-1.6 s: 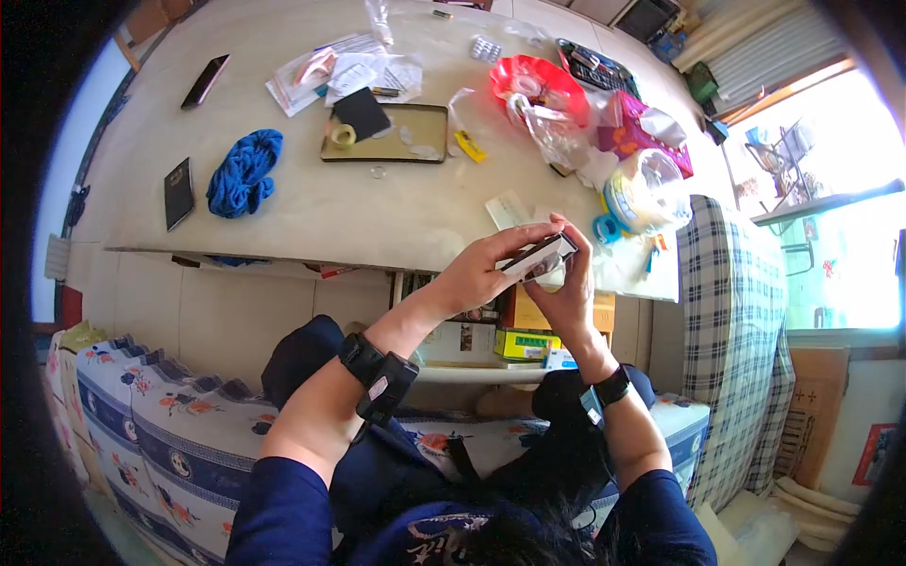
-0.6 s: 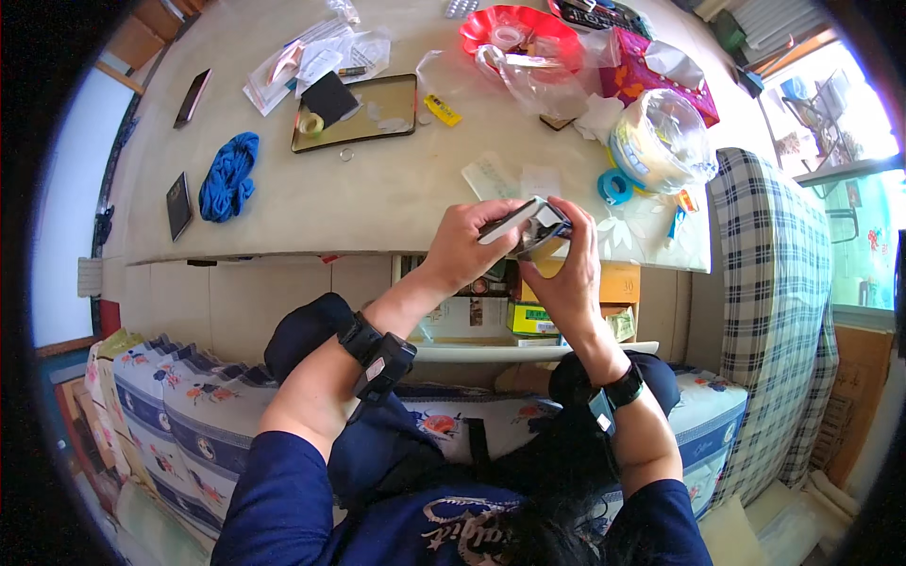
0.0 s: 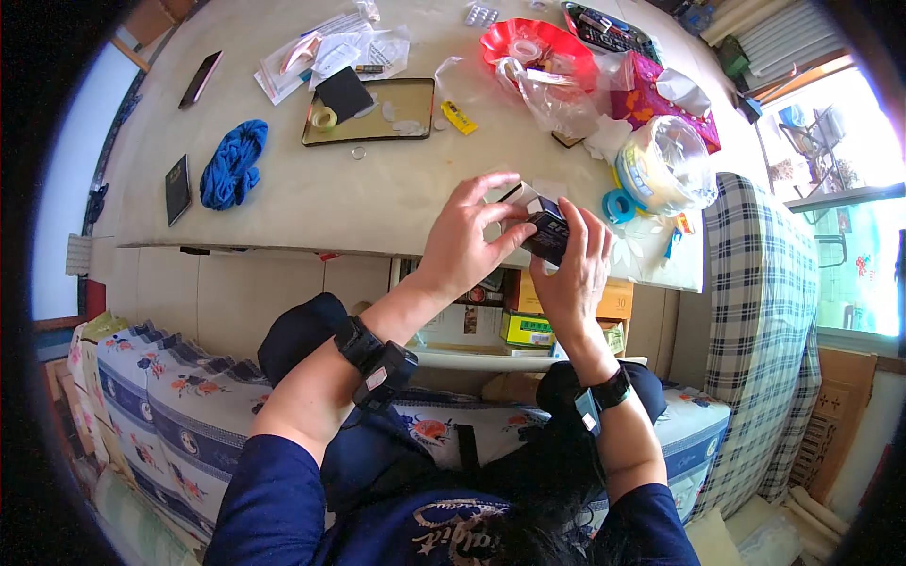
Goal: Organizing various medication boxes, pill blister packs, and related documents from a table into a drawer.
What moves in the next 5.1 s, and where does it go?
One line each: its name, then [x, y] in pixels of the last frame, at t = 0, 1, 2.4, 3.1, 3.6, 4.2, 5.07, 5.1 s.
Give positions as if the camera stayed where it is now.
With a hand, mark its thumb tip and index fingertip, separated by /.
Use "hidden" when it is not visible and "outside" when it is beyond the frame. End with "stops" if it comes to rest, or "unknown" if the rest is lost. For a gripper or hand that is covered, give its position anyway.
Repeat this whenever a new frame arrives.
dark blue medicine box: [544, 229] [548, 234] [561, 204] stops
silver foil medicine pouch: [515, 215] [497, 197] [510, 218] [552, 204] [535, 208] [540, 235] [491, 193] [485, 186]
left hand: [524, 228]/[519, 213] [509, 194]/[495, 179] [509, 194]/[495, 163] [519, 211]/[516, 220] [527, 228]/[522, 220] [523, 222]/[526, 218] [499, 193]/[491, 189] [488, 183]/[481, 180]
right hand: [548, 256]/[569, 202] [546, 256]/[572, 200] [532, 234]/[534, 227] [554, 224]/[551, 218] [541, 232]/[548, 237] [553, 230]/[552, 221] [539, 238]/[566, 193] [546, 239]/[575, 191]

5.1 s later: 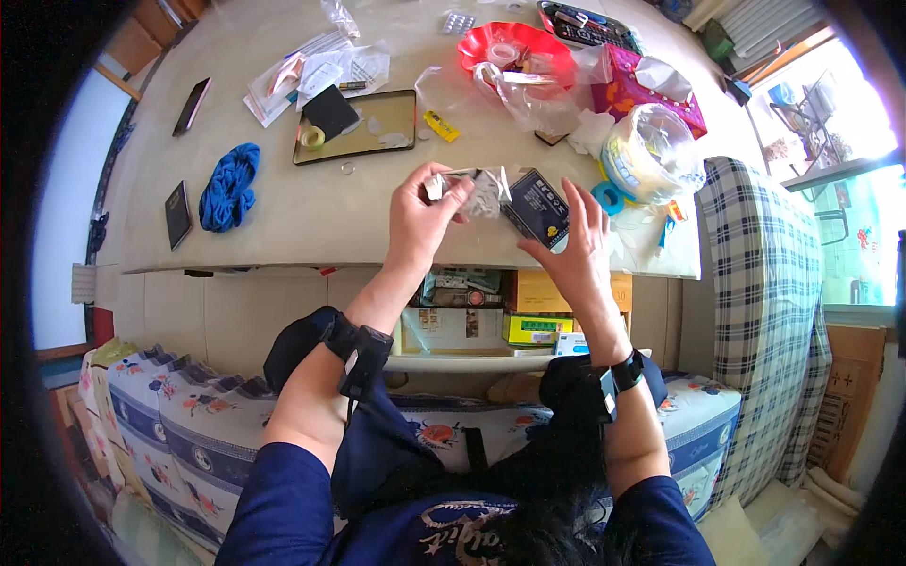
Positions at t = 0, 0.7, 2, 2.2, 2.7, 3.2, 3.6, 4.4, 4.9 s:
dark blue medicine box: [539, 207] [507, 218] [514, 209] [505, 218] [506, 215] [506, 216] [504, 216] [550, 203] [537, 196]
left hand: [474, 187]/[467, 185] [477, 206]/[469, 197] [477, 198]/[482, 176] [475, 195]/[480, 177] [475, 188]/[480, 178] [484, 190]/[497, 153] [474, 186]/[496, 158] [417, 161]/[417, 139] [343, 176]/[363, 166]
right hand: [536, 238]/[561, 188] [537, 254]/[536, 191] [527, 250]/[546, 186] [527, 252]/[540, 191] [521, 251]/[538, 189] [512, 260]/[533, 193] [514, 257]/[533, 192] [556, 235]/[580, 188] [405, 149]/[404, 138]

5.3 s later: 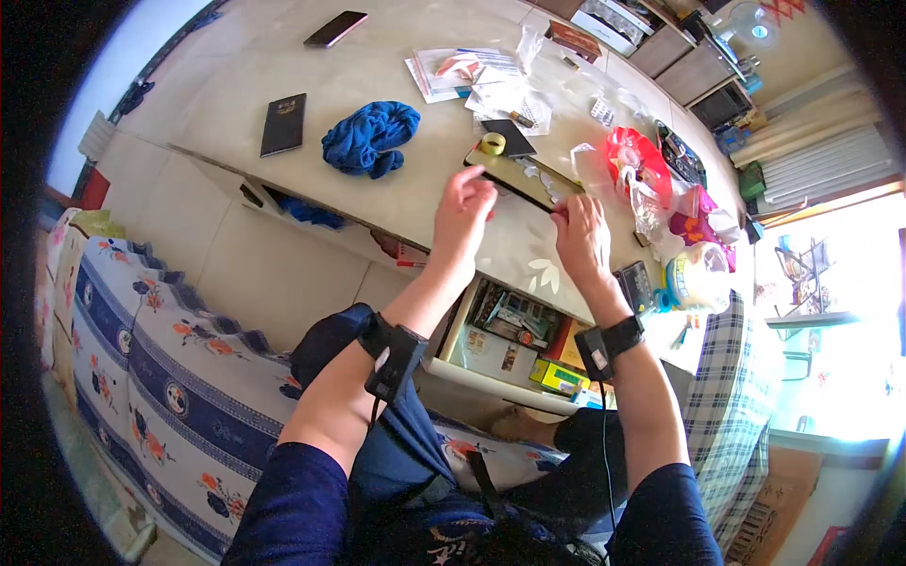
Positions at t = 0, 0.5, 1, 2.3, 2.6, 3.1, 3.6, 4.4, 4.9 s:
gold rectangular tin lid: [527, 178] [554, 232] [556, 273] [535, 216] [523, 206] [511, 179] [623, 115] [626, 84] [422, 115]
small yellowish tape roll: [493, 143] [520, 192] [542, 242] [510, 200] [503, 191] [480, 170] [586, 110] [578, 102] [578, 102]
small white scraps: [542, 180] [567, 223] [574, 272] [547, 224] [536, 207] [525, 170] [594, 120] hidden hidden
left hand: [493, 188]/[483, 171] [505, 207]/[510, 203] [523, 245]/[528, 242] [492, 209]/[494, 198] [486, 204]/[487, 191] [468, 183]/[468, 173] [512, 183]/[514, 177] [520, 186]/[522, 182] [364, 155]/[377, 144]
right hand: [556, 216]/[562, 211] [582, 285]/[589, 273] [587, 298]/[601, 287] [560, 221]/[561, 209] [537, 208]/[543, 191] [572, 188]/[570, 187] [658, 129]/[659, 128] [665, 120]/[664, 114] [555, 137]/[541, 125]

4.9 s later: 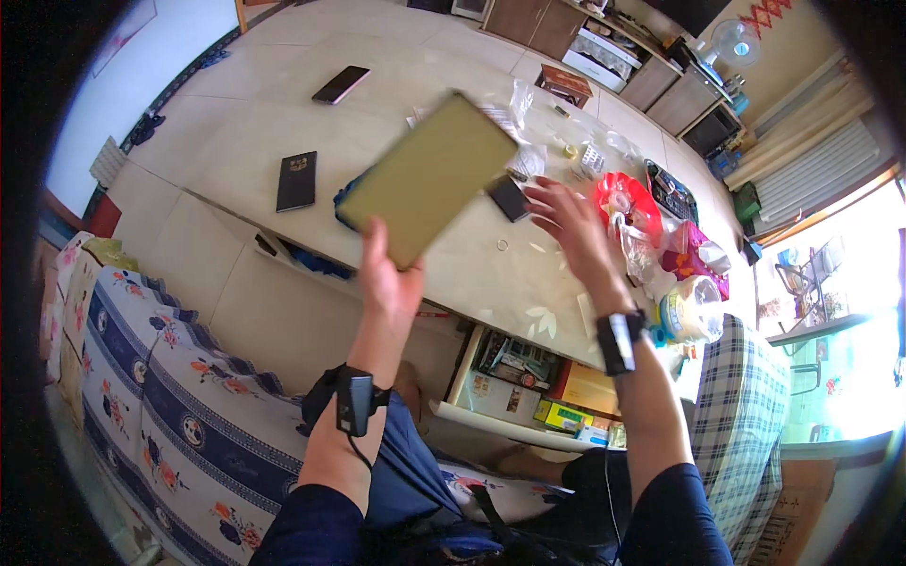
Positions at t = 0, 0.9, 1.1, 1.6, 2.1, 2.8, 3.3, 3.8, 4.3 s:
gold rectangular tin lid: [428, 178] [503, 259] [563, 365] [509, 414] [455, 457] [506, 459] [555, 443] [514, 418] [530, 431]
blue cloth: [345, 200] [625, 345] [598, 397] [516, 472] [521, 438] [557, 428] [539, 420] [519, 439] [528, 479]
left hand: [375, 217]/[387, 205] [464, 307]/[468, 270] [535, 411]/[545, 370] [450, 479]/[476, 448] [432, 501]/[448, 445] [468, 506]/[489, 456] [527, 496]/[529, 435] [502, 415]/[504, 404] [519, 443]/[524, 422]
right hand: [548, 195]/[536, 183] [595, 349]/[626, 312] [559, 394]/[576, 370] [492, 471]/[492, 457] [497, 451]/[504, 437] [554, 434]/[591, 397] [543, 424]/[565, 403] [525, 459]/[553, 432] [545, 462]/[563, 452]

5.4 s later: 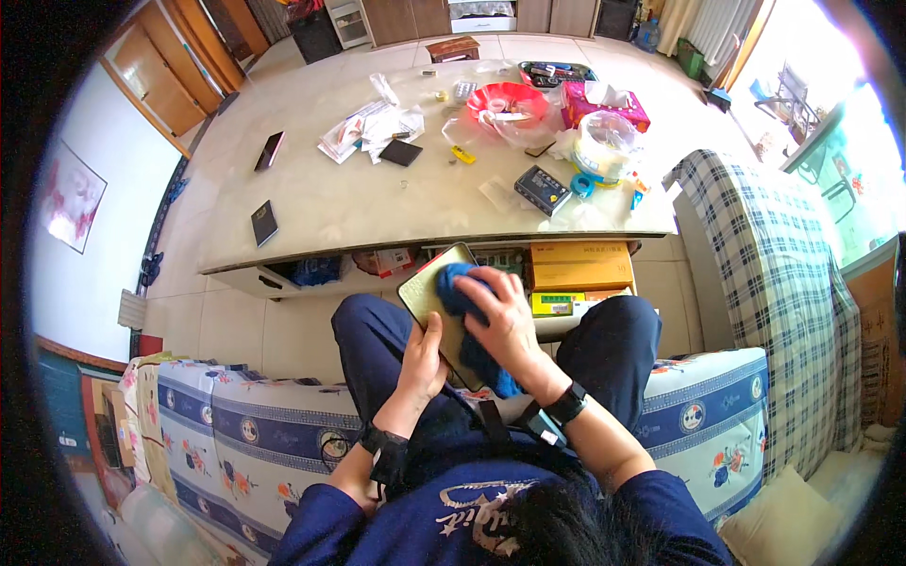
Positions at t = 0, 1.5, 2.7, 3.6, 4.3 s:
gold rectangular tin lid: [450, 311] [404, 324] [493, 315] [472, 292] [445, 332]
blue cloth: [471, 314] [476, 296] [449, 200] stops
open tin box of small items: [503, 263] [503, 263] [503, 263] hidden [484, 288]
left hand: [432, 312]/[440, 297] [408, 304]/[423, 308] [469, 337]/[474, 334] [443, 304]/[442, 310] [421, 333]/[428, 340]
right hand: [474, 316]/[462, 281] [478, 276]/[466, 257] [529, 313]/[537, 312] [511, 295]/[513, 296] [504, 293]/[501, 294]

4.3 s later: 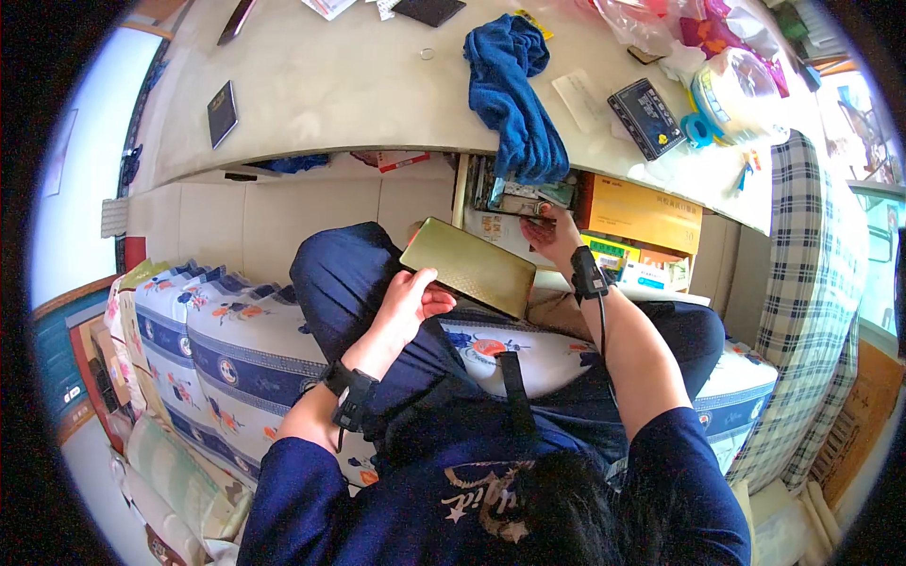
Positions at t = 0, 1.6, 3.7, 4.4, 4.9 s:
gold rectangular tin lid: [469, 267] [513, 229] hidden hidden hidden
left hand: [436, 267]/[444, 273] [508, 219]/[511, 213] [493, 223]/[500, 221] [499, 226]/[504, 215] [514, 272]/[517, 268]
right hand: [547, 208]/[543, 207] [560, 198]/[556, 199] [520, 225]/[521, 223] [544, 233]/[532, 236] [559, 285]/[548, 297]

